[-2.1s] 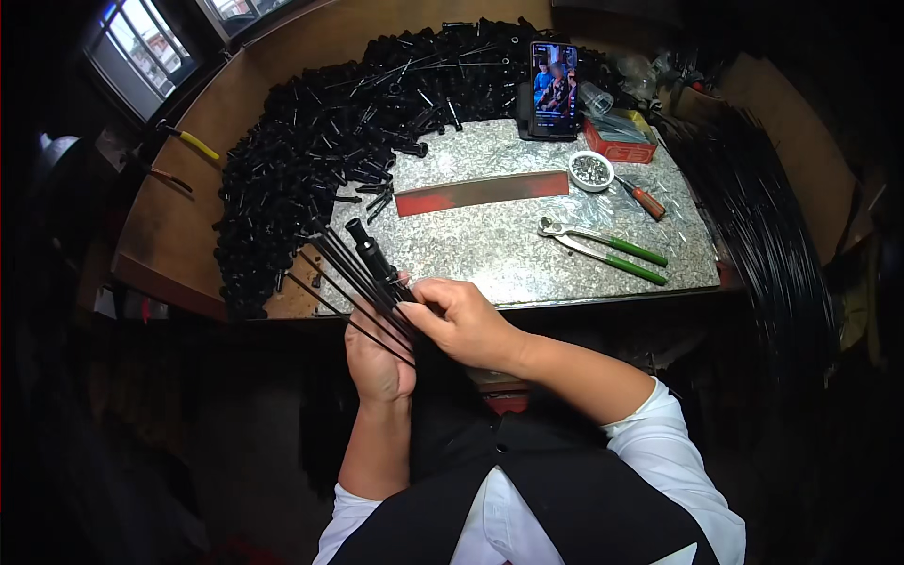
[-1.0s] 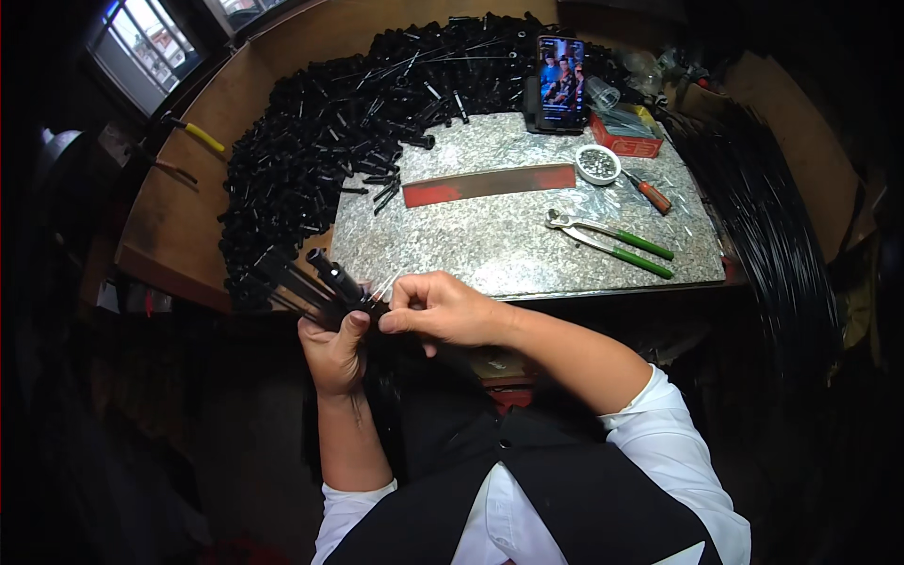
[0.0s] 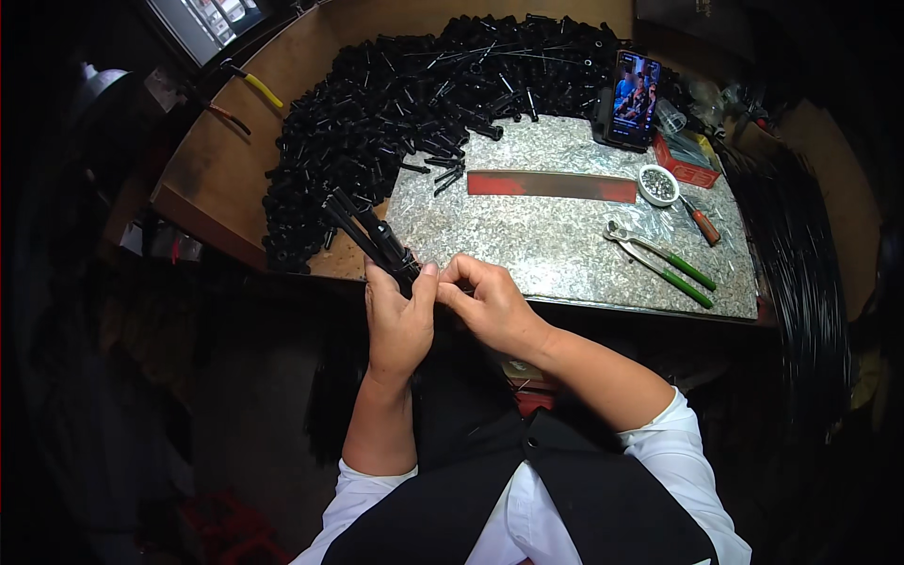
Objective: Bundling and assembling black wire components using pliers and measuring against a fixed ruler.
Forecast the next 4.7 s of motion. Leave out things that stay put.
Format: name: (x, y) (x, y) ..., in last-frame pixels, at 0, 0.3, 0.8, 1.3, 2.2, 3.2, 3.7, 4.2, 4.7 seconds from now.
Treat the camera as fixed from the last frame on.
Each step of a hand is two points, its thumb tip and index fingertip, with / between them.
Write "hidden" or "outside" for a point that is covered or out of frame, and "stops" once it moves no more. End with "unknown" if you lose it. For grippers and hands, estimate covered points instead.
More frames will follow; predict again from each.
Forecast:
bundle of black wire ribs: (395, 268) (394, 270) (403, 277) (393, 282) (423, 300) (432, 302) (457, 308) (448, 301) (469, 300)
green-handled pliers: (655, 261) (655, 261) (655, 261) (655, 261) (645, 241) (546, 293) (553, 368) (549, 365) (558, 364)
left hand: (427, 266)/(408, 252) (432, 271)/(412, 261) (441, 283)/(429, 276) (437, 278)/(423, 273) (476, 296)/(458, 300) (494, 345)/(472, 296) (512, 358)/(498, 314) (499, 354)/(490, 308) (517, 354)/(506, 312)
right hand: (435, 286)/(450, 295) (434, 293)/(451, 299) (439, 304)/(453, 305) (601, 268)/(614, 248) (653, 267)/(670, 265) (581, 298)/(597, 272) (568, 425)/(566, 389) (559, 402)/(565, 389) (580, 393)/(578, 394)

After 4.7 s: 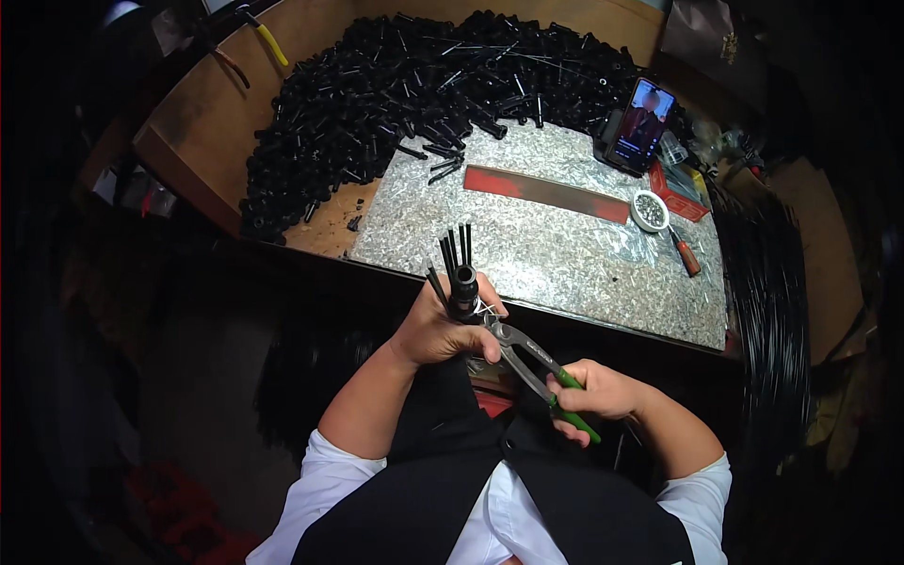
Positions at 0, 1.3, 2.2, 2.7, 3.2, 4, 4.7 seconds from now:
green-handled pliers: (540, 370) (558, 335) (554, 341) (533, 299) (528, 302) (556, 242) (597, 240)
left hand: (503, 357)/(496, 313) (502, 353)/(480, 287) (455, 327)/(474, 303) (471, 338)/(485, 316) (480, 338)/(489, 315) (510, 328)/(488, 323) (464, 323)/(468, 309)
right hand: (557, 401)/(554, 401) (586, 351)/(601, 334) (576, 361)/(584, 345) (514, 330)/(528, 306) (511, 326)/(519, 305) (523, 313)/(527, 299) (554, 297)/(558, 291)

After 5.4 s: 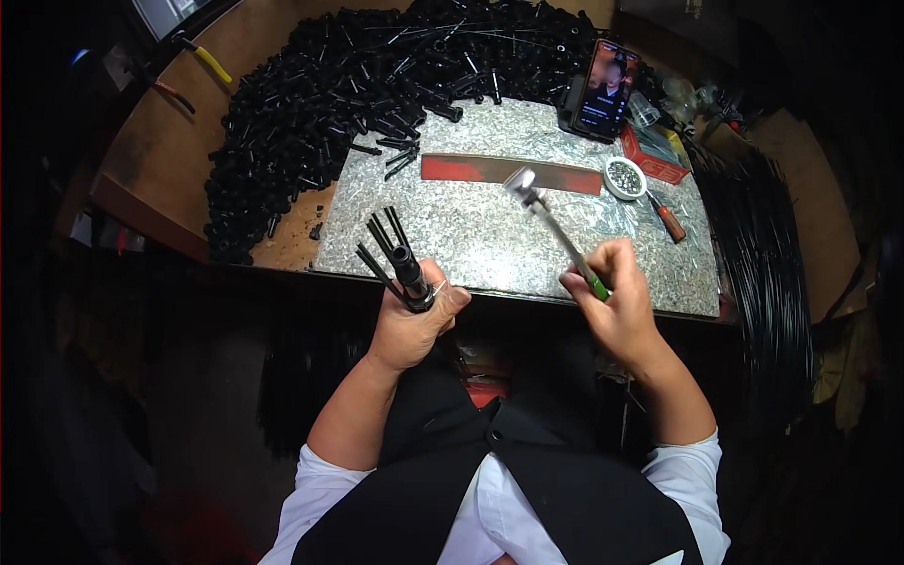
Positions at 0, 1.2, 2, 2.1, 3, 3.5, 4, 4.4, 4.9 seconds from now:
bundle of black wire ribs: (411, 284) (441, 303) (452, 326) (452, 322) (471, 310) (462, 306) (444, 299) (446, 307) (442, 319)
green-handled pliers: (566, 244) (552, 318) (562, 342) (555, 349) (559, 344) (545, 335) (561, 315) (616, 170) (588, 156)
left hand: (460, 289)/(437, 299) (492, 345)/(453, 309) (493, 377)/(496, 316) (493, 370)/(498, 317) (500, 375)/(508, 316) (502, 364)/(500, 311) (489, 332)/(482, 289) (494, 344)/(479, 289) (493, 356)/(480, 295)
right hand: (569, 280)/(586, 271) (608, 322)/(618, 318) (588, 379)/(608, 335) (592, 377)/(602, 360) (587, 377)/(576, 329) (586, 363)/(552, 326) (577, 322)/(587, 308) (640, 200)/(644, 190) (618, 176)/(620, 174)

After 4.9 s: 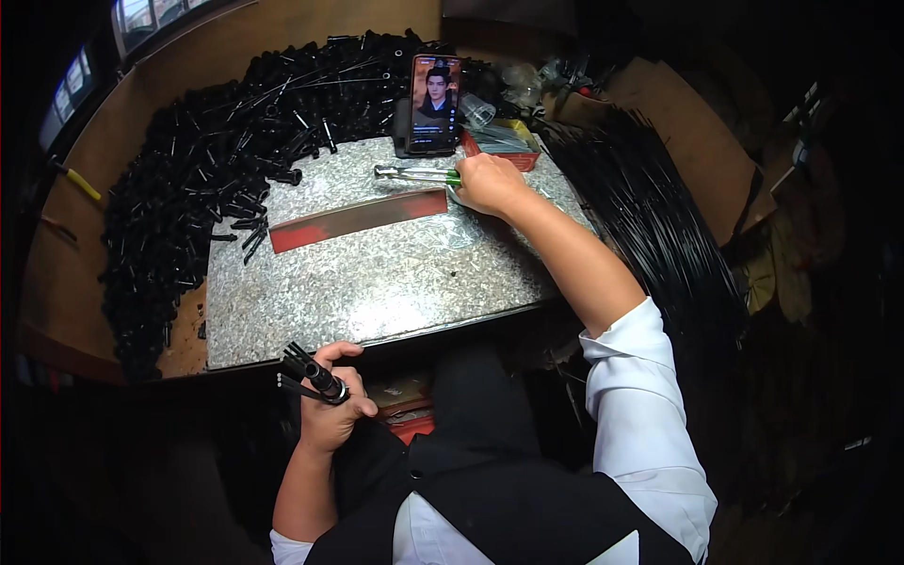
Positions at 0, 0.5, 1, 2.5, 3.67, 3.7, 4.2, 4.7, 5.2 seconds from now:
bundle of black wire ribs: (326, 384) (332, 376) (367, 374) (330, 389) (306, 402) (306, 402) (304, 400) (308, 406) (204, 406)
green-handled pliers: (431, 175) (413, 270) (409, 312) (348, 352) (376, 393) (376, 394) (372, 397) (380, 406) (409, 288)
left hand: (383, 403)/(355, 349) (390, 392)/(358, 337) (404, 403)/(364, 341) (368, 424)/(348, 353) (369, 427)/(348, 380) (367, 431)/(348, 378) (361, 429)/(337, 366) (366, 414)/(354, 391) (210, 374)/(227, 390)
right hand: (465, 185)/(468, 181) (394, 313)/(395, 317) (386, 353)/(381, 348) (361, 403)/(357, 383) (434, 369)/(385, 349) (434, 371)/(386, 350) (438, 380)/(381, 356) (446, 390)/(392, 376) (425, 324)/(414, 274)

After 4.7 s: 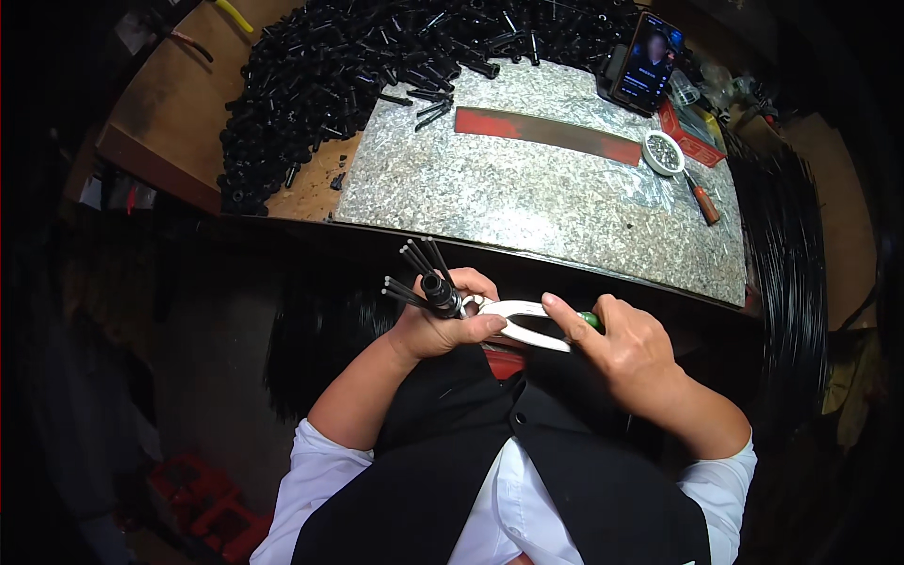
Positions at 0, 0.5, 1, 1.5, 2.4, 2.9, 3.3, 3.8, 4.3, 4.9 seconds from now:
bundle of black wire ribs: (439, 295) (319, 254) (518, 280) (511, 296) (559, 285) (576, 264) (574, 230) (569, 243) (543, 245) (550, 241)
green-handled pliers: (538, 323) (611, 221) (722, 266) stops
black plastic cap: hidden hidden hidden hidden hidden hidden hidden hidden (434, 110) (512, 120)
left hand: (501, 327)/(494, 299) (344, 222)/(355, 246) (331, 223)/(386, 250) (481, 282)/(464, 216) (555, 271)/(543, 248) (591, 222)/(595, 196) (285, 182)/(279, 190) (258, 199)/(260, 201) (407, 99)/(428, 79) (498, 137)/(514, 95)
right hand: (590, 336)/(553, 298) (585, 264)/(596, 210) (564, 355)/(573, 250) (498, 342)/(516, 322) (543, 305)/(592, 281) (574, 255)/(573, 232) (578, 212)/(572, 198) (571, 224)/(574, 215) (543, 226)/(551, 220) (552, 217)/(553, 205)

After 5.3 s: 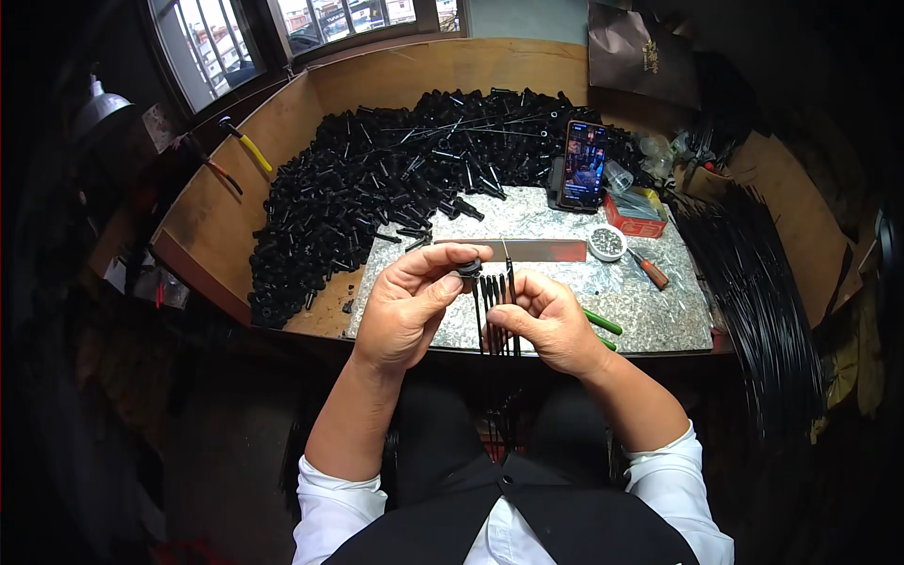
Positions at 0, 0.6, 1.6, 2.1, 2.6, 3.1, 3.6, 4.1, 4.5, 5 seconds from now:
bundle of black wire ribs: (497, 333) (492, 333) (483, 351) (466, 330) (457, 321) (450, 332) (446, 342) (433, 353) (432, 359) (439, 360)
green-handled pliers: (585, 321) (585, 321) (585, 321) (585, 321) (585, 321) (585, 321) (585, 321) (536, 307) (536, 304) (523, 317)
black plastic cap: (469, 267) (475, 277) (477, 300) (447, 274) (448, 307) (445, 320) (444, 331) (429, 340) (429, 347) (437, 348)
left hand: (457, 279)/(470, 249) (467, 289)/(477, 263) (463, 305)/(487, 273) (458, 290)/(447, 259) (457, 322)/(453, 296) (469, 318)/(448, 307) (461, 322)/(444, 321) (456, 336)/(438, 325) (455, 340)/(449, 347) (464, 344)/(447, 346)
right hand: (494, 312)/(495, 305) (487, 317)/(486, 312) (482, 330)/(483, 343) (458, 314)/(473, 312) (456, 338)/(470, 334) (470, 354)/(482, 340) (523, 361)/(536, 353) (560, 335)/(572, 322) (568, 323)/(581, 315) (567, 343)/(582, 338)

